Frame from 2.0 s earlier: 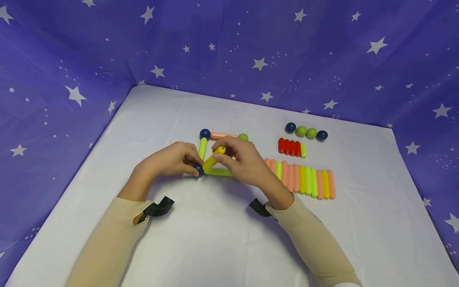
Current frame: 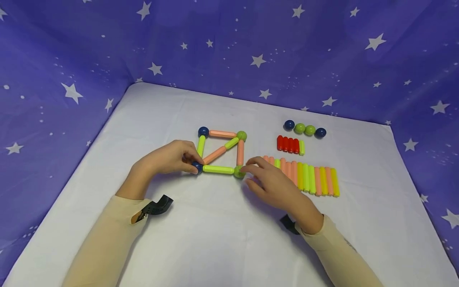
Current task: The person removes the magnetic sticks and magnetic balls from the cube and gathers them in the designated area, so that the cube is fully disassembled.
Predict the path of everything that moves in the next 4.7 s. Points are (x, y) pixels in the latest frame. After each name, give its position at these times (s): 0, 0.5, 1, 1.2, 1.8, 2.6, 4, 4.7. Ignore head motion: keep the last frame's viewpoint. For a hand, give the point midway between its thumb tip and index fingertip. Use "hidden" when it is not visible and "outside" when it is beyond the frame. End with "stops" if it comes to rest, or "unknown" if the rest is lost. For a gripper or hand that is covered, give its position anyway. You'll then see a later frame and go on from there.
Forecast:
green magnetic ball: (239, 172) (237, 171) (242, 175) (243, 176) (247, 178) (312, 144) (332, 136) (333, 134)
right hand: (245, 178) (232, 174) (235, 180) (236, 179) (241, 176) (306, 144) (334, 133) (244, 157)

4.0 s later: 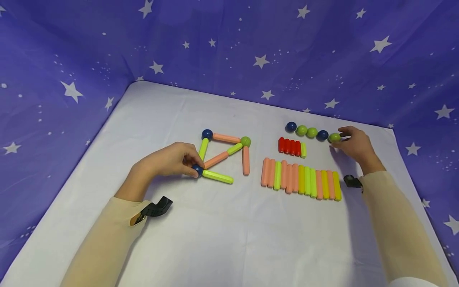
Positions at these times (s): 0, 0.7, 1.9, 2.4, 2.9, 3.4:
long pink magnetic stick: (246, 160) (247, 160) (346, 175) (345, 186) stops
right hand: (336, 135) (246, 158) (342, 173) (342, 173) (338, 177) (274, 168)

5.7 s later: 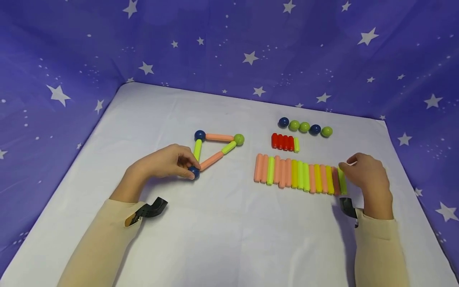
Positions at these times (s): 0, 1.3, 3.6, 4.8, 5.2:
long pink magnetic stick: (212, 161) (211, 174) hidden (346, 181) (346, 181)
short lime magnetic stick: (229, 147) (229, 147) (229, 147) (232, 164) (292, 148)
right hand: (344, 165) (206, 176) (329, 167) (228, 167) (286, 148)

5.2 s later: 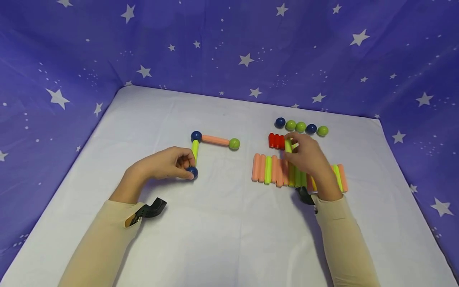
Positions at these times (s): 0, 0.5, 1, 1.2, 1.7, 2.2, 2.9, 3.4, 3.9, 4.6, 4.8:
short lime magnetic stick: (288, 147) (298, 145) stops
green magnetic ball: (235, 144) (235, 144) (235, 144) (235, 144) (230, 145) (252, 142) (335, 137) (332, 132) (332, 133) (331, 139) (331, 139)
right hand: (282, 147) (296, 147) unknown

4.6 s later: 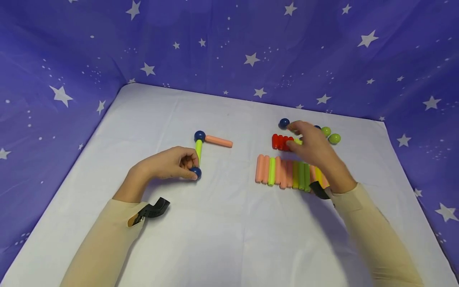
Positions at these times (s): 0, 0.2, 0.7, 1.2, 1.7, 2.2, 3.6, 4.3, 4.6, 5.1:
long pink magnetic stick: (219, 141) (219, 141) (209, 139) (209, 144) (262, 151) (361, 179) (356, 180) stops
dark blue magnetic ball: (200, 136) (200, 136) (200, 136) (200, 136) (200, 136) (200, 136) (239, 193) (274, 173) (291, 163) (339, 152)
dark blue magnetic ball: (196, 173) (195, 174) (193, 174) (195, 174) (196, 173) (204, 173) (204, 180) (181, 206) (181, 206) (170, 208)
long lime magnetic stick: (199, 152) (199, 152) (199, 152) (199, 152) (199, 152) (199, 152) (217, 188) (213, 189) (196, 196) (180, 207)
left hand: (194, 174) (194, 174) (193, 174) (194, 174) (195, 173) (195, 173) (209, 190) (204, 189) (189, 198) (173, 211)
right hand: (287, 135) (241, 151) (212, 142) (210, 147) (261, 150) (361, 177) (234, 196) (269, 175) (288, 163) (337, 148)

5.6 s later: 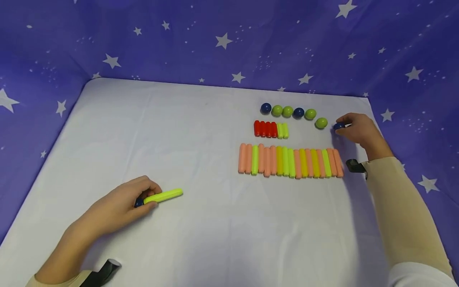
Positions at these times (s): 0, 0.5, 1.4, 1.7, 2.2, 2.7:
dark blue magnetic ball: (339, 128) (331, 119) (329, 121) stops
dark blue magnetic ball: (139, 203) (150, 179) (166, 145) (181, 152) (195, 172) hidden
long lime magnetic stick: (164, 196) (184, 172) (182, 166) (180, 166) (182, 171) hidden
left hand: (155, 201) (175, 173) (183, 163) (181, 169) (177, 176) unknown
right hand: (336, 124) (330, 117) (306, 117) (233, 153) (198, 172) unknown

